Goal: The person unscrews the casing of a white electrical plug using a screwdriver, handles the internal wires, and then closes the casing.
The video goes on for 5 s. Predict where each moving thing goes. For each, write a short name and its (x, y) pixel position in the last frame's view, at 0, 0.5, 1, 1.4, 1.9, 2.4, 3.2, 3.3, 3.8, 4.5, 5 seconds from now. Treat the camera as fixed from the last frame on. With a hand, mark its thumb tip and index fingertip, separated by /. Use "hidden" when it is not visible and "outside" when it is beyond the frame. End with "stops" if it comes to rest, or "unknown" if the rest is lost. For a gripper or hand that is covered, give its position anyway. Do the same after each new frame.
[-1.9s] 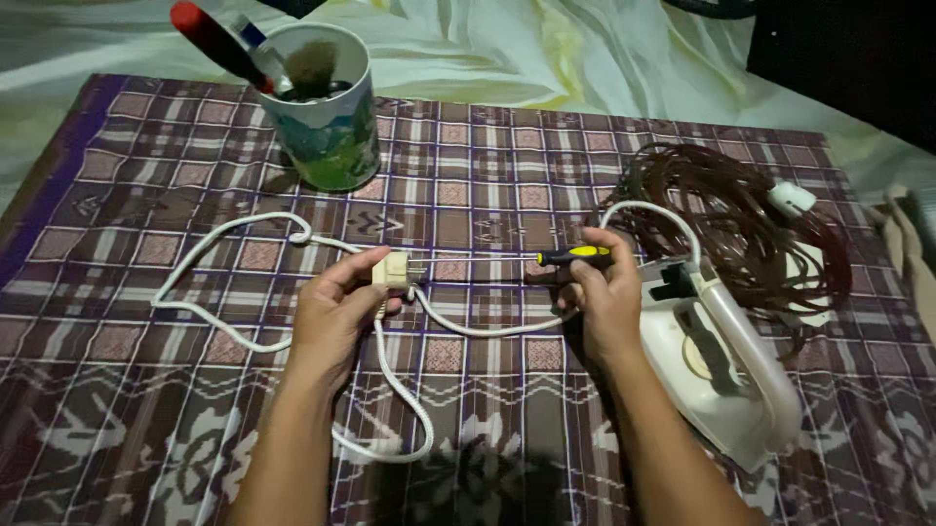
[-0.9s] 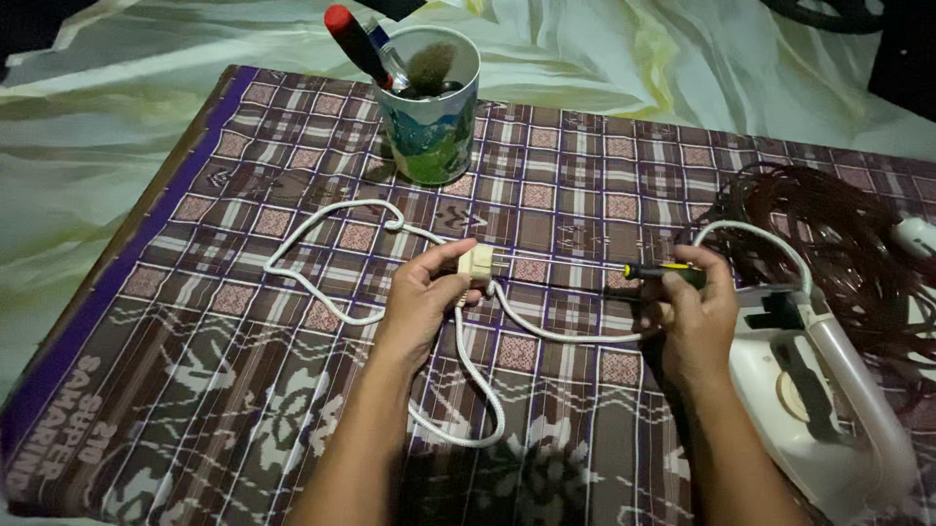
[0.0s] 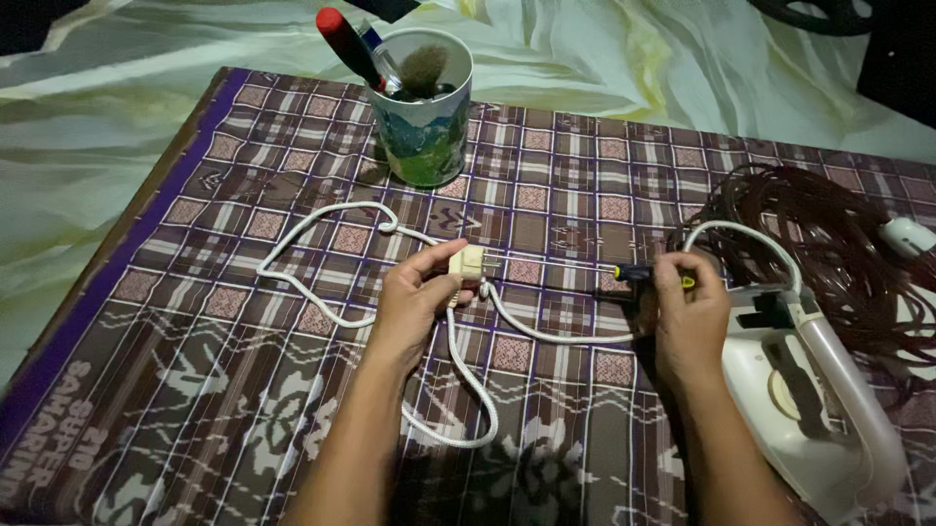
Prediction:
black and yellow screwdriver: (619, 272) (631, 275) (643, 292) (690, 297) (678, 302) (668, 298) (641, 290) (640, 290) (633, 288) (633, 291) (640, 287)
left hand: (460, 280)/(468, 244) (462, 274)/(458, 231) (460, 274)/(466, 233) (442, 261)/(452, 228) (441, 266)/(453, 229) (457, 265)/(471, 238) (466, 277)/(477, 240) stops
right hand: (660, 261)/(659, 259) (669, 281)/(689, 264) (691, 303)/(714, 295) (744, 304)/(755, 295) (732, 305)/(741, 297) (720, 302)/(732, 298) (688, 288)/(691, 292) (685, 284)/(692, 285) (669, 299)/(690, 266) (688, 279)/(672, 280) (693, 287)/(687, 278)

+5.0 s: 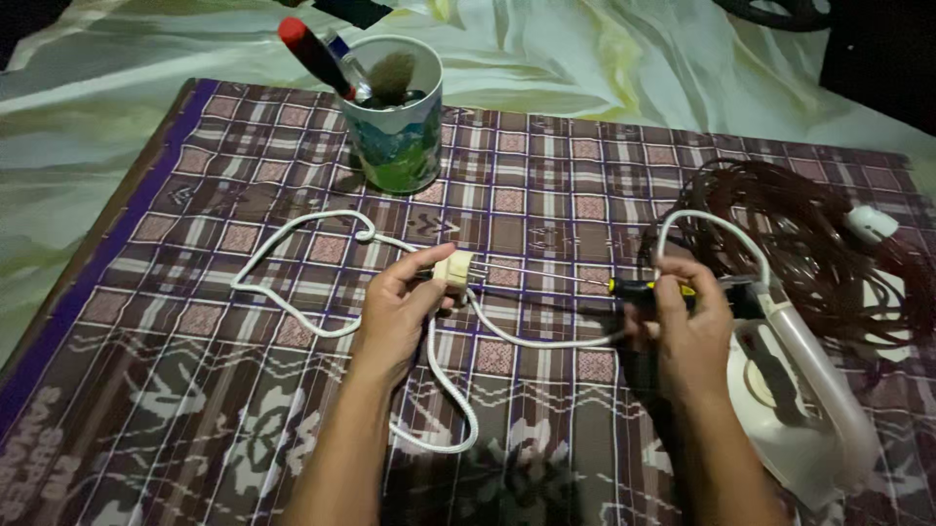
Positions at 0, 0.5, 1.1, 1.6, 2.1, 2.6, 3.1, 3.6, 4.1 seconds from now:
white power cord with cream plug: (453, 270) (410, 246) (456, 273) (454, 269) (439, 258) (456, 266) (464, 272) (485, 274) (472, 278)
black and yellow screwdriver: (614, 285) (646, 283) (597, 287) (594, 286) (626, 267) (561, 272) (558, 263) stops
left hand: (442, 282)/(452, 248) (396, 267)/(401, 224) (433, 282)/(454, 267) (432, 280)/(452, 260) (423, 273)/(434, 243) (450, 283)/(446, 241) (480, 290)/(462, 247) (484, 286)/(485, 252) (480, 283)/(486, 267)
right hand: (665, 283)/(660, 274) (701, 280)/(694, 283) (647, 278)/(638, 283) (644, 279)/(635, 282) (668, 277)/(662, 278) (572, 302)/(594, 290) (499, 332)/(494, 325) (545, 311)/(525, 328) (534, 319)/(514, 341)

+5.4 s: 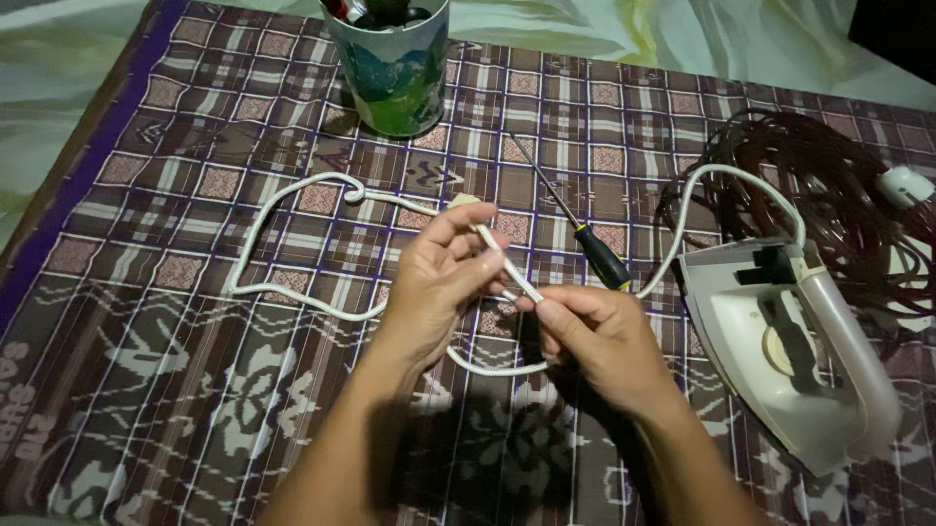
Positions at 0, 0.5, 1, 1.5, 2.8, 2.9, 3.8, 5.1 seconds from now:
white power cord with cream plug: (467, 206) (496, 251) (490, 228) (466, 212) (476, 238) (415, 221) (435, 252) (434, 242)
left hand: (497, 252)/(497, 217) (493, 248)/(492, 217) (525, 284)/(516, 260) (502, 264)/(504, 235) (509, 236)/(509, 242) (500, 230)/(505, 226) (529, 248)/(545, 245) (521, 249)/(536, 241)
right hand: (544, 308)/(520, 308) (542, 308)/(514, 316) (566, 295)/(542, 308) (552, 317)/(524, 320) (621, 309)/(605, 327) (606, 304)/(588, 299) (573, 280)/(560, 260) (572, 303)/(554, 326)

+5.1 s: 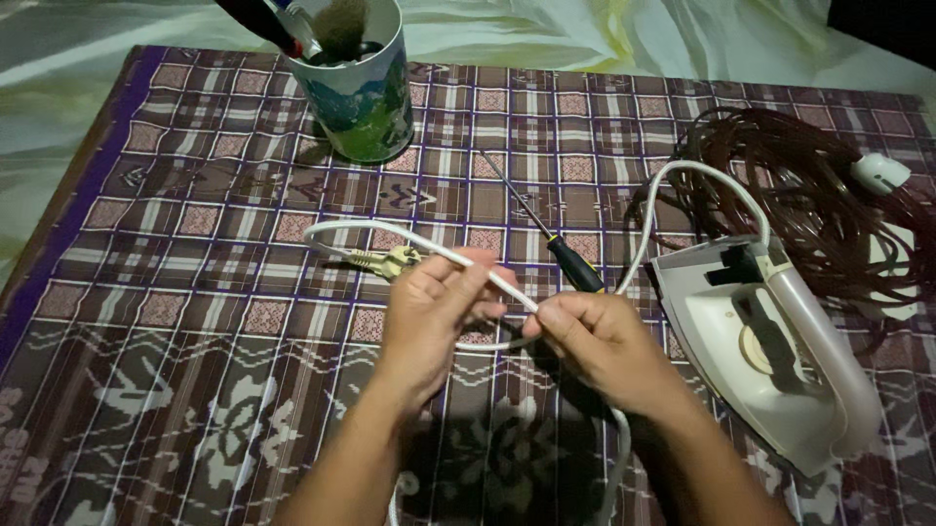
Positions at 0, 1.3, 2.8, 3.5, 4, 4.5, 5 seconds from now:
left hand: (482, 265)/(499, 255) (472, 256)/(487, 249) (514, 288)/(521, 272) (512, 300)/(523, 280) (489, 271)/(497, 254) (509, 285)/(516, 268) (502, 279)/(509, 259)
right hand: (541, 315)/(527, 339) (547, 290)/(539, 307) (542, 298)/(528, 288) (542, 311)/(532, 338) (544, 301)/(529, 301) (540, 301)/(543, 302) (542, 305)/(542, 303)

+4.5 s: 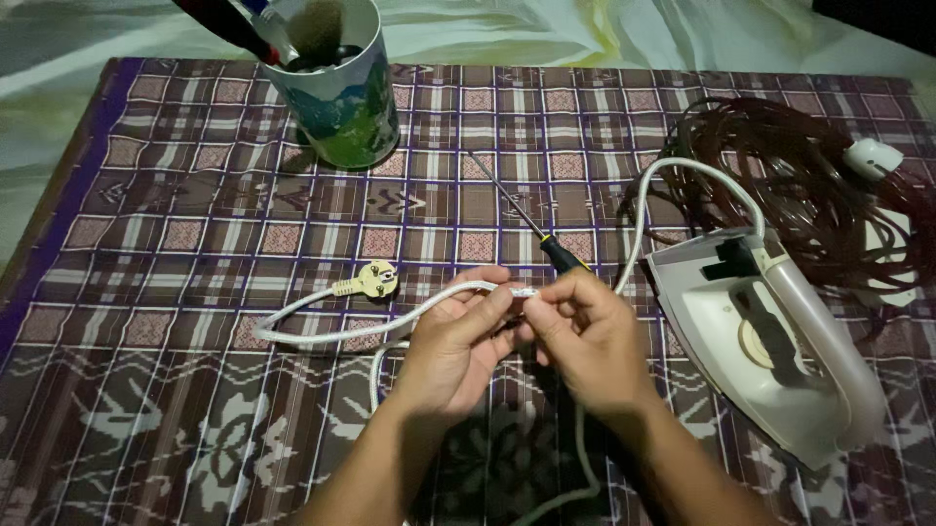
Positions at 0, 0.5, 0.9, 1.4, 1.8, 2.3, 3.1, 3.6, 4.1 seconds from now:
left hand: (499, 292)/(506, 275) (491, 286)/(499, 266) (491, 287)/(503, 264) (496, 289)/(505, 267) (494, 289)/(501, 275) (496, 253)/(494, 244) (498, 279)/(514, 267) (508, 292)/(516, 267) (505, 283)/(516, 266)
right hand: (531, 307)/(534, 307) (533, 310)/(534, 308) (533, 309)/(533, 308) (530, 317)/(531, 307) (523, 318)/(529, 302) (535, 277)/(536, 256) (524, 293)/(528, 261) stops

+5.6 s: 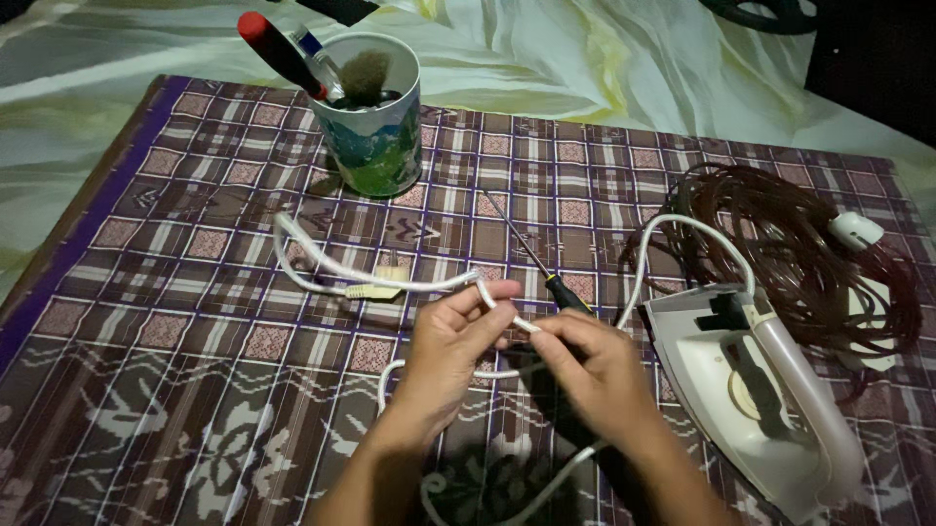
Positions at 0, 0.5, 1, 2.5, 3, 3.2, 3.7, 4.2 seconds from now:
white power cord with cream plug: (386, 285) (388, 296) (388, 293) (387, 296) (389, 295) (388, 295) (388, 298) (385, 309)
left hand: (508, 309)/(516, 289) (514, 316)/(526, 305) (506, 308)/(519, 298) (508, 309)/(515, 289) (493, 300)/(495, 288) (498, 300)/(503, 289) (495, 298)/(503, 294) (514, 309)/(523, 294)
right hand: (544, 342)/(536, 335) (546, 332)/(538, 320) (547, 329)/(535, 330) (559, 322)/(541, 335) (547, 329)/(525, 335) (551, 321)/(536, 315) (548, 326)/(528, 324) (546, 328)/(528, 327)

